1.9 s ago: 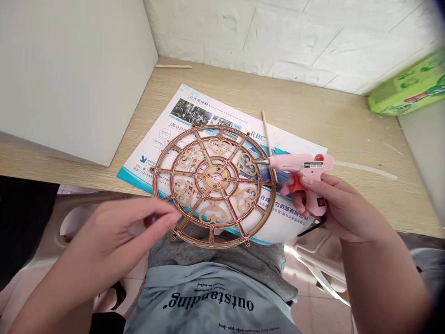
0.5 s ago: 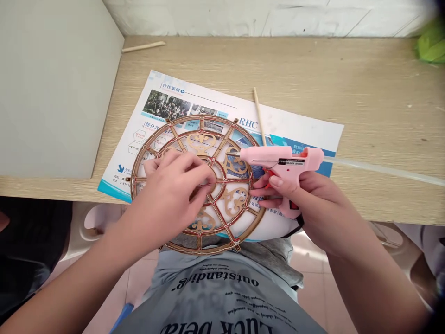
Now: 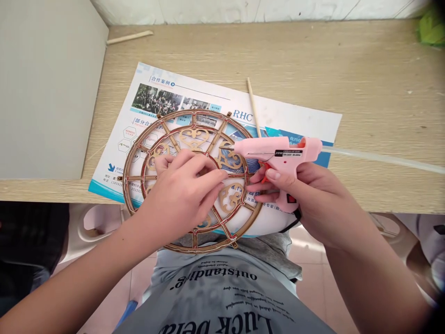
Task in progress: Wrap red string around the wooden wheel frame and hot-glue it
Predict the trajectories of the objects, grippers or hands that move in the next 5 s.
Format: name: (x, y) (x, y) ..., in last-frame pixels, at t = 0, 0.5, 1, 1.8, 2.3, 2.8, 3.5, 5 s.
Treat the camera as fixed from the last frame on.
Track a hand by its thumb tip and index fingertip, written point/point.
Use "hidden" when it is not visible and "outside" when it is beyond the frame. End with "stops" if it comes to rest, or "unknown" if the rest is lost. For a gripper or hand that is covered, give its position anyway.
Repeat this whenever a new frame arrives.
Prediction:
pink hot glue gun: (284, 158) (289, 156) (311, 160) (299, 145) (266, 146) (264, 152) (300, 147) (297, 150)
left hand: (218, 182)/(224, 183) (219, 181)/(225, 181) (217, 180)/(228, 186) (224, 187)/(231, 182) (218, 193)/(233, 181) (215, 190)/(228, 177) (212, 190)/(229, 178) (212, 204)/(235, 179)
right hand: (262, 170)/(254, 176) (267, 167)/(258, 176) (287, 171)/(276, 184) (254, 174)/(262, 171) (242, 173)/(254, 164) (243, 173)/(250, 163) (265, 162)/(266, 170) (261, 165)/(255, 164)

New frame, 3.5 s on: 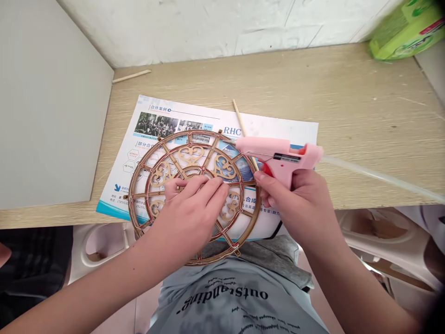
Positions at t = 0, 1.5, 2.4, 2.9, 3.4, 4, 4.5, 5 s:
round wooden wheel frame with red string: (194, 189) (198, 189) (194, 190) (193, 192) (190, 190) (189, 191) (193, 190) (181, 197)
pink hot glue gun: (282, 157) (278, 160) (261, 163) (268, 168) (251, 170) (257, 173) (248, 179) (252, 194)
left hand: (211, 201)/(225, 188) (212, 214)/(231, 189) (214, 208)/(227, 187) (183, 222)/(196, 206) (201, 201)/(213, 192) (178, 217)/(190, 208) (140, 242)/(159, 240) (161, 243)/(171, 226)
right hand: (254, 172)/(256, 178) (250, 175)/(245, 174) (240, 177)/(236, 174) (242, 183)/(240, 181) (226, 186)/(227, 185) (234, 190)/(237, 200) (228, 196)/(240, 208) (231, 212)/(253, 229)

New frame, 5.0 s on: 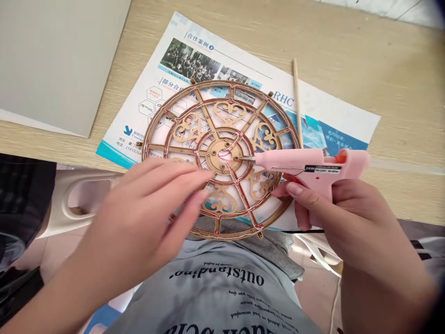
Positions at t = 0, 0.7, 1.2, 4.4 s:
pink hot glue gun: (316, 170) (309, 175) (309, 178) hidden
left hand: (187, 204)/(205, 186) (222, 178)/(234, 160) stops
right hand: (284, 186)/(295, 212) (276, 191)/(297, 219) (277, 194)/(268, 176) unknown

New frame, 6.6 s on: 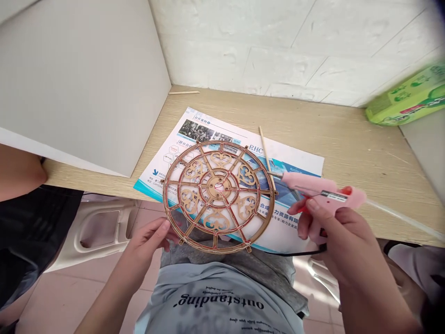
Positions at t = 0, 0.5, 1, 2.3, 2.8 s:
pink hot glue gun: (323, 196) (278, 204) (270, 204) stops
left hand: (170, 221)/(176, 231) (180, 227)/(181, 231) stops
right hand: (304, 200)/(301, 226) (263, 213)/(258, 224) (255, 214)/(250, 219) (255, 214)/(248, 216) (252, 213)/(247, 216)

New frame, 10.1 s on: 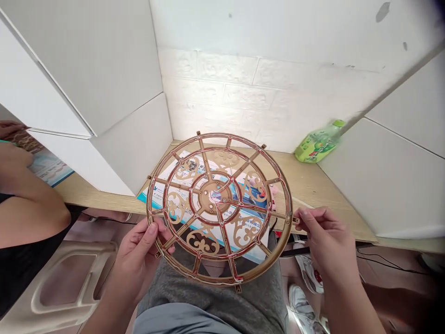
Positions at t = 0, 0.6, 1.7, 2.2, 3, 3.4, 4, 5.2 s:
round wooden wheel frame with red string: (218, 197) (201, 211) hidden (195, 203) stops
left hand: (161, 225)/(162, 231) (160, 238)/(157, 242) unknown
right hand: (299, 208)/(301, 216) (282, 237)/(287, 240) (311, 240)/(302, 256) (291, 244)/(292, 253) (267, 272)/(273, 278) (254, 276)/(259, 287) unknown

